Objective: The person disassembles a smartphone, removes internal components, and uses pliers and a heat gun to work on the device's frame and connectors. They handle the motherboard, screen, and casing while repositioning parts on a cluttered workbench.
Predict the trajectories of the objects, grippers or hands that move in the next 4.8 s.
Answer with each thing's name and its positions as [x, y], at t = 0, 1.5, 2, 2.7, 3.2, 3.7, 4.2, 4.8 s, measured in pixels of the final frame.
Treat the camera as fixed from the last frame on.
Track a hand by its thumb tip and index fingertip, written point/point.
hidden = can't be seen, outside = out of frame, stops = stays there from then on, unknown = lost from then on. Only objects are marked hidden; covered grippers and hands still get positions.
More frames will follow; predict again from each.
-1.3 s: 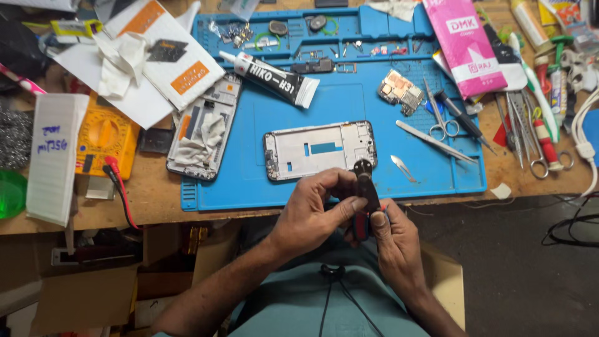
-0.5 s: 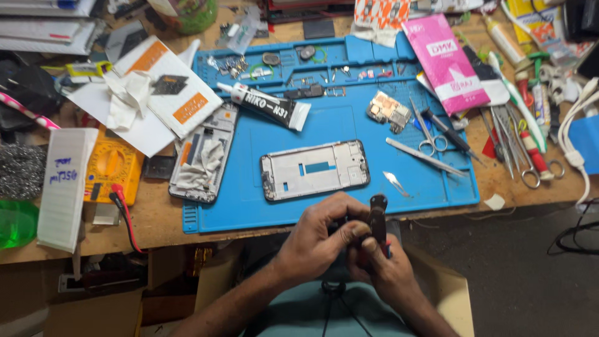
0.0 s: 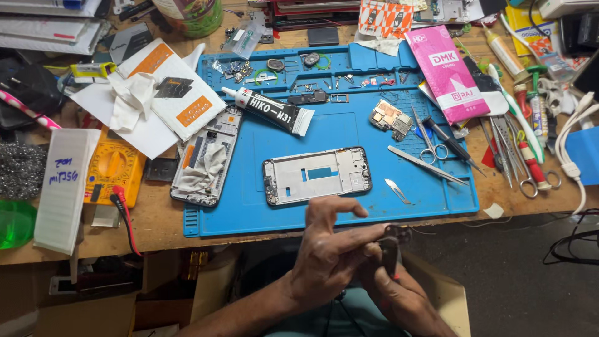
red-handled wire stripper pliers: [391, 253] [375, 170] [373, 169] [383, 174] [381, 154] [371, 152] [368, 150] [367, 147]
bare silver phone frame: [316, 175] [349, 209] [354, 209] [358, 203] [367, 193] stops
left hand: [376, 248]/[382, 226] [316, 253]/[335, 217] [319, 256]/[342, 219] [326, 258]/[347, 237] [345, 245]/[369, 218] [345, 247]/[368, 218] [341, 246]/[365, 216] [340, 242]/[362, 213]
right hand: [379, 261]/[355, 237] [364, 190]/[385, 150] [363, 192]/[384, 148] [378, 196]/[394, 155] [375, 174]/[390, 135] [365, 171]/[378, 129] [367, 168]/[375, 129] [372, 166]/[377, 130]

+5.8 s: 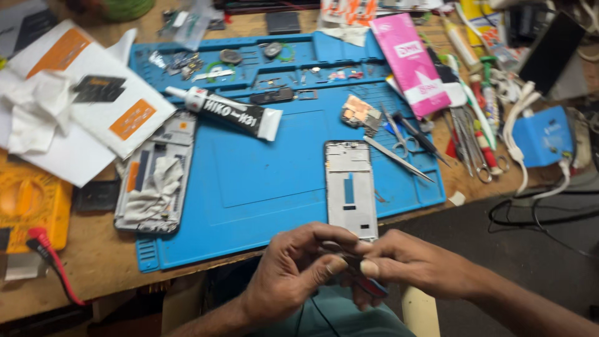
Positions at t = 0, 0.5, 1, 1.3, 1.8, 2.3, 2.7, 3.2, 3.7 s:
red-handled wire stripper pliers: [354, 265] [358, 241] [379, 169] [366, 165] [361, 161] [359, 161] [357, 160] [360, 158] [359, 150]
left hand: [340, 262]/[356, 242] [344, 231]/[349, 207] [362, 289]/[365, 227] [356, 280]/[359, 225] [352, 278]/[355, 223] stops
right hand: [364, 267]/[363, 291] [363, 285]/[400, 214] [391, 199]/[390, 151] [377, 193]/[371, 146] [375, 191]/[367, 147] [376, 192]/[364, 147] [377, 190]/[363, 149] [380, 185]/[364, 147] [390, 167]/[364, 139]

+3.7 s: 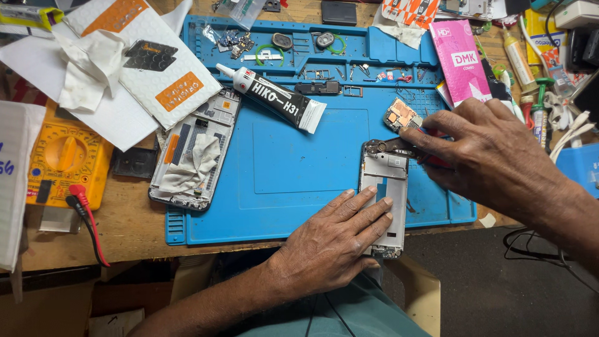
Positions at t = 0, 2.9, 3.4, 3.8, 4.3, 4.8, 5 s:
red-handled wire stripper pliers: [399, 148] [284, 197] stops
bare silver phone frame: [384, 198] [409, 233] stops
blue-handled flush cutters: hidden hidden outside outside outside [130, 7] [241, 16]
small yellow-handled brush: hidden hidden outside outside outside [72, 48] outside
left hand: [378, 271]/[386, 219] outside outside unknown

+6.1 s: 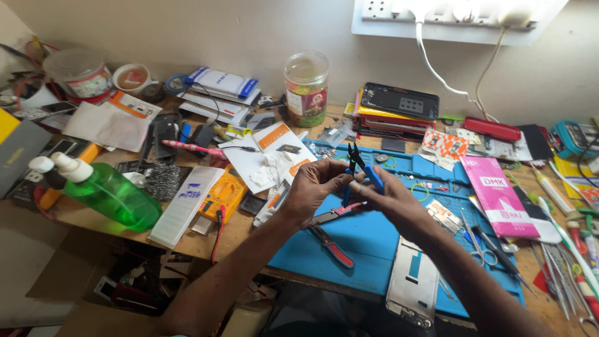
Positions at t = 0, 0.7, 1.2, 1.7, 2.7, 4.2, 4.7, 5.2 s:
blue-handled flush cutters: [358, 170] [473, 230] [439, 233] [433, 229] [432, 231] [430, 233] [445, 229] [433, 230]
left hand: [348, 179]/[352, 169] [384, 239]/[393, 205] [387, 296]/[405, 246] [382, 298]/[401, 251] stops
right hand: [357, 185]/[350, 176] [461, 238]/[455, 221] [446, 248]/[440, 210] [437, 240]/[432, 210] [434, 242]/[434, 217] [433, 246]/[438, 220] [442, 236]/[446, 220] [442, 240]/[436, 211]

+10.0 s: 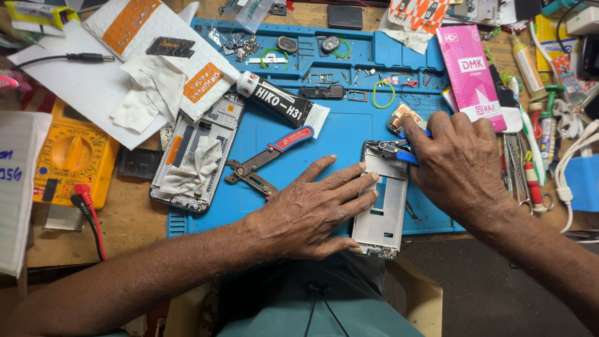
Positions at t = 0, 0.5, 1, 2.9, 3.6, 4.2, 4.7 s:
red-handled wire stripper pliers: [258, 165] [258, 165] [258, 165] [258, 165] [258, 165] [258, 165] [267, 173]
bare silver phone frame: [381, 199] [381, 200] [381, 199] [391, 216] [394, 209] [396, 221] [370, 210]
blue-handled flush cutters: [400, 152] [400, 154] [399, 153] [131, 74] [149, 87] stops
left hand: [353, 250]/[371, 194] [354, 250]/[371, 194] [353, 251]/[371, 194] [159, 78]/[107, 21] [345, 266]/[351, 219] [332, 239]/[343, 203] [300, 230]/[287, 202]
right hand: [415, 162]/[408, 123] [415, 161]/[410, 124] [419, 155]/[413, 127] [450, 161]/[458, 142] [374, 270]/[374, 237] [417, 260]/[414, 247] [409, 229]/[414, 195]

